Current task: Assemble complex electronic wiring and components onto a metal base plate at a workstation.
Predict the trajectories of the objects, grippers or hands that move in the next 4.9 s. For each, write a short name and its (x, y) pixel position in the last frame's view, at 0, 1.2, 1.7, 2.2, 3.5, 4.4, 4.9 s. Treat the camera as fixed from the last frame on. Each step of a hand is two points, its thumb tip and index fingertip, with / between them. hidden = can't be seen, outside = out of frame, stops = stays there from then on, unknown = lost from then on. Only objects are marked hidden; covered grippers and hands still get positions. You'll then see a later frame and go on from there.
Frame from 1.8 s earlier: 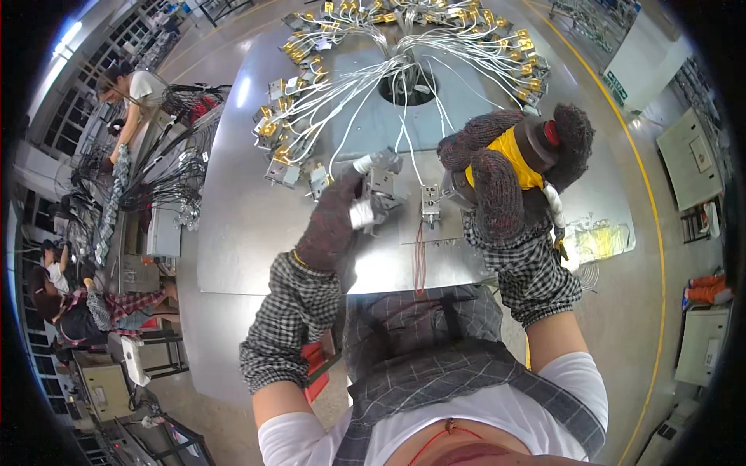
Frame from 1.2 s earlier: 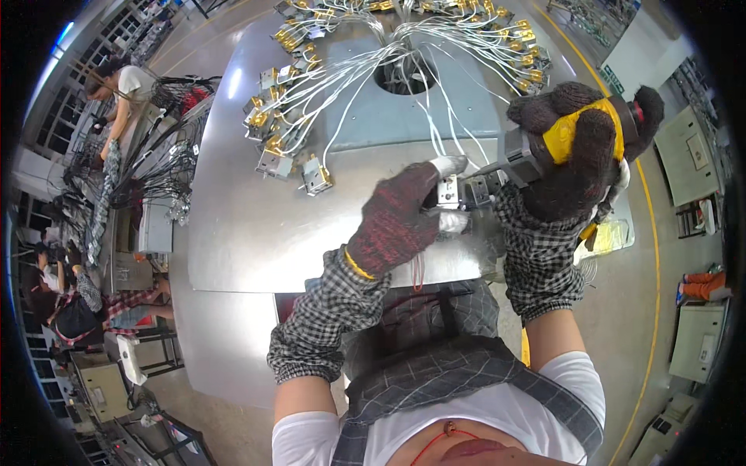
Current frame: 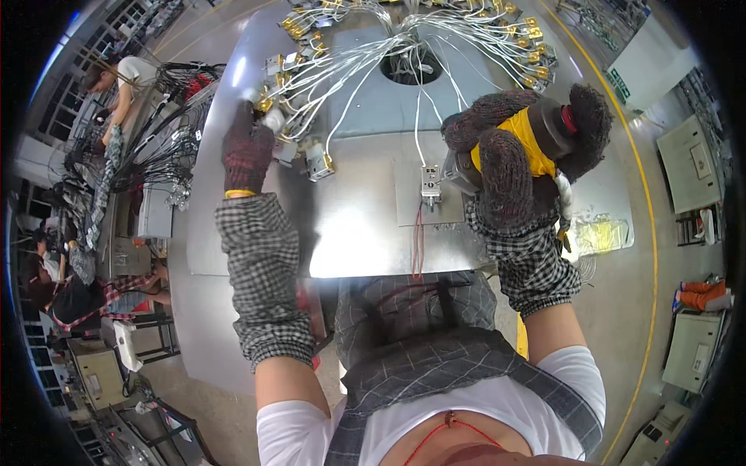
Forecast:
yellow-taped electric screwdriver: (515, 146) (515, 135) (520, 137) (542, 127) (518, 143) stops
metal thermostat with white tube: (430, 181) (430, 181) (430, 181) (459, 189) hidden hidden hidden
metal thermostat with white tube: (318, 161) (385, 187) (399, 192) (417, 184) (432, 181) stops
metal thermostat with white tube: (286, 151) hidden hidden hidden hidden (404, 194) (406, 194)
left hand: (277, 115)/(256, 81) (407, 216)/(392, 160) (415, 220)/(406, 168) (441, 214)/(422, 155) (413, 209)/(416, 156) (414, 219)/(404, 170) (417, 220)/(408, 170)
right hand: (496, 143)/(533, 78) (504, 129)/(486, 122) (504, 130)/(482, 121) (541, 119)/(534, 79) (548, 135)/(514, 96) (493, 154)/(475, 126) (497, 151)/(491, 119)

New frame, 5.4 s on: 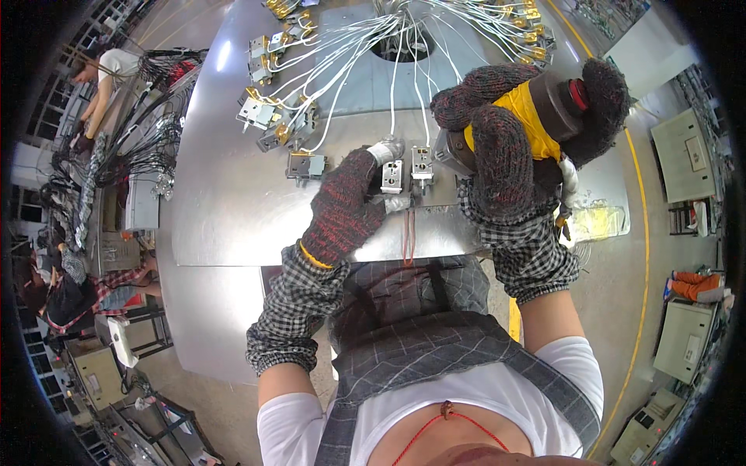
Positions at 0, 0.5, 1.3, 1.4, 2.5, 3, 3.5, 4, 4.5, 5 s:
yellow-taped electric screwdriver: (519, 120) (543, 111) (513, 118) (515, 117) (555, 111) (560, 107) (526, 113) (515, 115) (519, 121) (510, 120)
metal thermostat with white tube: (392, 176) (427, 161) (425, 162) (425, 162) (457, 172) (478, 156) hidden hidden hidden hidden
metal thermostat with white tube: (305, 167) (305, 167) (347, 170) (351, 168) (428, 171) (430, 151) (411, 161) (418, 160) (449, 177) (449, 177)
metal thermostat with white tube: hidden hidden hidden hidden (287, 135) (287, 135) (287, 135) (287, 135) (335, 153) (377, 171)
metal thermostat with white tube: (256, 112) (256, 112) (256, 112) (256, 112) (256, 112) (256, 112) (256, 112) (256, 112) (273, 104) (286, 122)
left hand: (413, 205)/(399, 146) (437, 197)/(418, 141) (347, 191)/(319, 143) (348, 188)/(322, 140) (445, 200)/(423, 137) (441, 180)/(427, 124) (420, 186)/(412, 139) (435, 195)/(418, 137) (297, 146)/(296, 109) (388, 194)/(379, 142)
right hand: (468, 128)/(479, 89) (539, 112)/(581, 60) (468, 131)/(487, 70) (468, 133)/(487, 72) (552, 91)/(576, 43) (583, 109)/(624, 58) (527, 95)/(599, 54) (540, 100)/(532, 55) (546, 116)/(498, 77) (504, 124)/(536, 57)

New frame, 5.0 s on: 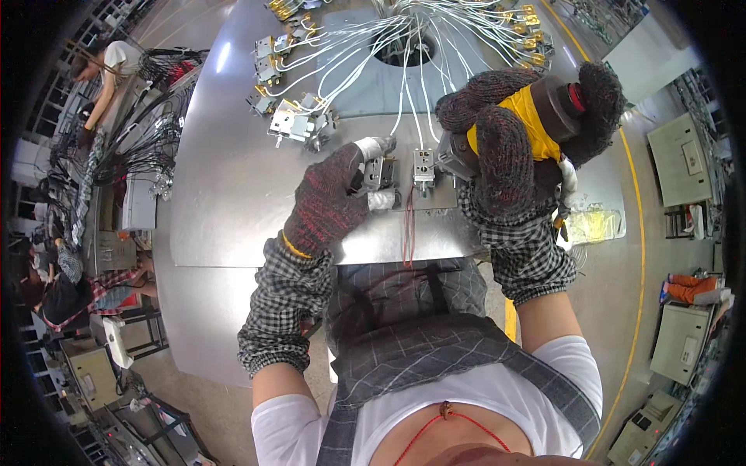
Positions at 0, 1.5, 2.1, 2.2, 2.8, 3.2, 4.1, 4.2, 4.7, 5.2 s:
yellow-taped electric screwdriver: (515, 126) (516, 124) (515, 120) (519, 121) (523, 126) (547, 115) (515, 120) stops
metal thermostat with white tube: (380, 174) (425, 165) (425, 165) (425, 165) (425, 165) (425, 165) hidden hidden hidden hidden
metal thermostat with white tube: (290, 122) hidden (342, 121) (356, 129) (386, 171) (416, 163) (424, 165) stops
metal thermostat with white tube: hidden hidden hidden hidden (328, 132) (328, 132) (328, 132) (328, 132) (386, 158) (379, 155)
metal thermostat with white tube: hidden hidden (296, 113) (296, 113) (296, 113) (296, 113) (296, 113) (307, 119) (350, 147) (349, 141)
left hand: (390, 197)/(382, 145) (340, 133)/(321, 89) (328, 126)/(335, 98) (356, 144)/(346, 102) (406, 205)/(393, 143) (433, 197)/(421, 139) (371, 144)/(354, 97) (315, 118)/(294, 82) (349, 160)/(343, 118) (390, 182)/(383, 131)
right hand: (510, 130)/(542, 65) (463, 141)/(476, 98) (540, 124)/(505, 74) (535, 121)/(503, 73) (467, 120)/(486, 73) (560, 107)/(611, 64) (516, 108)/(489, 77) (494, 101)/(478, 73) (472, 102)/(473, 71) (477, 108)/(493, 66)

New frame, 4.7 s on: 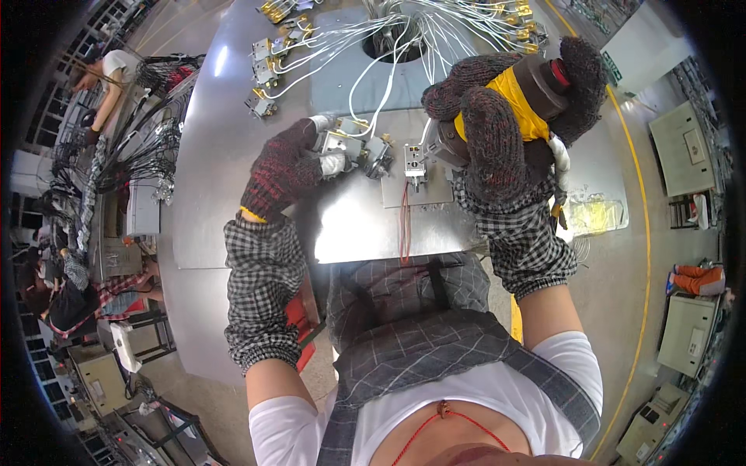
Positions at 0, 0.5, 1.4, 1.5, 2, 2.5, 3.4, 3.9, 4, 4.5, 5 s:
yellow-taped electric screwdriver: (501, 108) (501, 110) (497, 114) (495, 115) (500, 111) (500, 112) (519, 104) (506, 116) stops
metal thermostat with white tube: (377, 156) (368, 153) (447, 173) stops
metal thermostat with white tube: hidden hidden hidden (360, 158) (341, 140) (340, 127) (412, 162) stops
metal thermostat with white tube: (342, 147) (340, 141) (338, 131) (335, 129) (321, 121) (310, 113) (351, 134) (351, 134) (351, 134) (357, 138) (362, 142)
left hand: (341, 160)/(334, 119) (381, 179)/(372, 130) (405, 188)/(384, 135) (376, 177)/(363, 124) (321, 138)/(328, 121) (278, 120)/(298, 104) (428, 188)/(408, 139) (428, 190)/(411, 142) (429, 193)/(411, 140) (375, 140)/(374, 129) (365, 161)/(358, 121)
right hand: (459, 96)/(460, 65) (463, 102)/(479, 58) (465, 107)/(468, 73) (463, 103)/(461, 73) (478, 99)/(455, 79) (581, 125)/(504, 66) (534, 95)/(545, 48) (483, 103)/(550, 47) (486, 102)/(552, 46) (468, 98)/(491, 50) (470, 103)/(472, 60)

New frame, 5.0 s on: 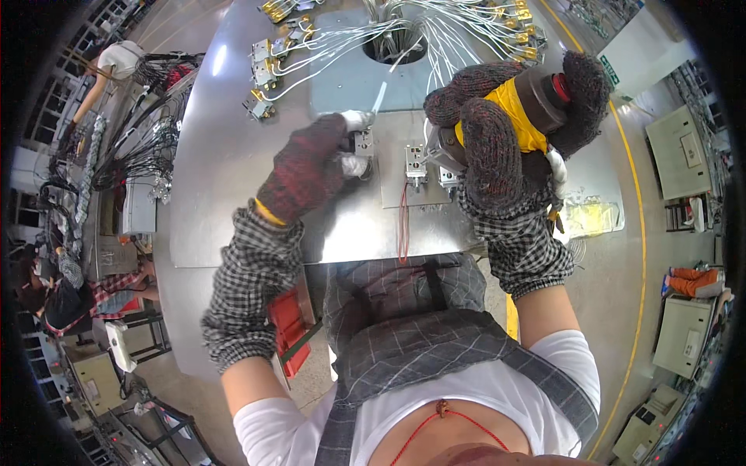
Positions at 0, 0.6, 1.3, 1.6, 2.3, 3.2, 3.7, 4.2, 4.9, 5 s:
yellow-taped electric screwdriver: (501, 115) (532, 110) (500, 118) (506, 119) (517, 120) (503, 126) (504, 123) (500, 183) (592, 149) (612, 151)
metal thermostat with white tube: (415, 161) (416, 170) (447, 178) (447, 178) (447, 178) (447, 178) (447, 178) hidden hidden hidden
metal thermostat with white tube: (362, 142) (388, 162) (418, 160) (417, 161) (418, 161) (418, 161) (418, 161) (432, 165) (517, 169) (517, 169)
metal thermostat with white tube: (259, 106) (259, 106) (259, 106) (259, 106) (259, 106) (362, 197) (344, 177) (379, 169) (391, 170) (403, 162)
left hand: (364, 162)/(358, 122) (410, 188)/(385, 141) (427, 188)/(414, 144) (428, 193)/(413, 144) (411, 139)/(395, 91) (365, 211)/(377, 155) (330, 200)/(331, 130) (374, 197)/(367, 127) (408, 199)/(398, 147) (412, 191)/(405, 143)
right hand: (471, 105)/(473, 63) (543, 97)/(568, 55) (481, 98)/(492, 57) (526, 112)/(522, 84) (524, 113)/(498, 74) (463, 109)/(479, 78) (513, 113)/(524, 61) (482, 161)/(475, 128) (595, 120)/(615, 104) (628, 117)/(645, 99)

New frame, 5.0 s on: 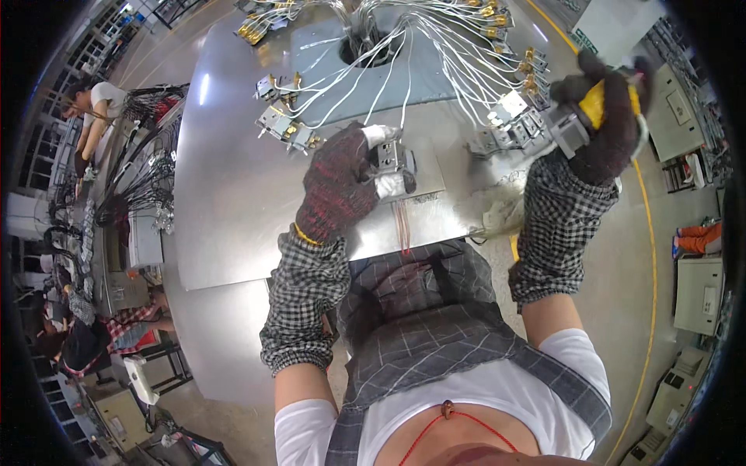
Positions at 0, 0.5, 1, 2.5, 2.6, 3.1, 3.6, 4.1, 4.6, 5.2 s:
yellow-taped electric screwdriver: (589, 111) (480, 90) (479, 100) (475, 95) (473, 94) (486, 80) (490, 84) (473, 94) (472, 94) (479, 93)
metal thermostat with white tube: (390, 155) (405, 155) (406, 155) (404, 156) (404, 156) (409, 164) (444, 168) hidden hidden hidden
metal thermostat with white tube: (330, 145) (330, 145) (330, 145) (374, 164) (374, 164) (373, 154) (405, 151) stops
metal thermostat with white tube: (276, 122) (276, 122) (276, 122) (276, 122) (276, 122) (276, 122) (276, 122) (274, 125) (332, 145) (356, 147)
metal thermostat with white tube: (303, 139) (303, 139) (303, 139) (303, 139) (303, 139) (303, 139) (303, 139) (303, 139) (333, 165) hidden
left hand: (404, 182)/(390, 138) (414, 179)/(394, 140) (416, 179)/(396, 138) (388, 184)/(373, 138) (387, 186)/(374, 144) (401, 182)/(382, 134) (423, 180)/(400, 136) (282, 132)/(265, 104) (318, 159)/(307, 123) (368, 166)/(358, 123)
right hand: (596, 74)/(612, 55) (463, 67)/(526, 20) (465, 93)/(520, 34) (491, 98)/(451, 55) (479, 101)/(455, 49) (484, 69)/(502, 19) (476, 80)/(520, 25) (451, 78)/(464, 34) (453, 81)/(452, 40) (454, 103)/(438, 85)

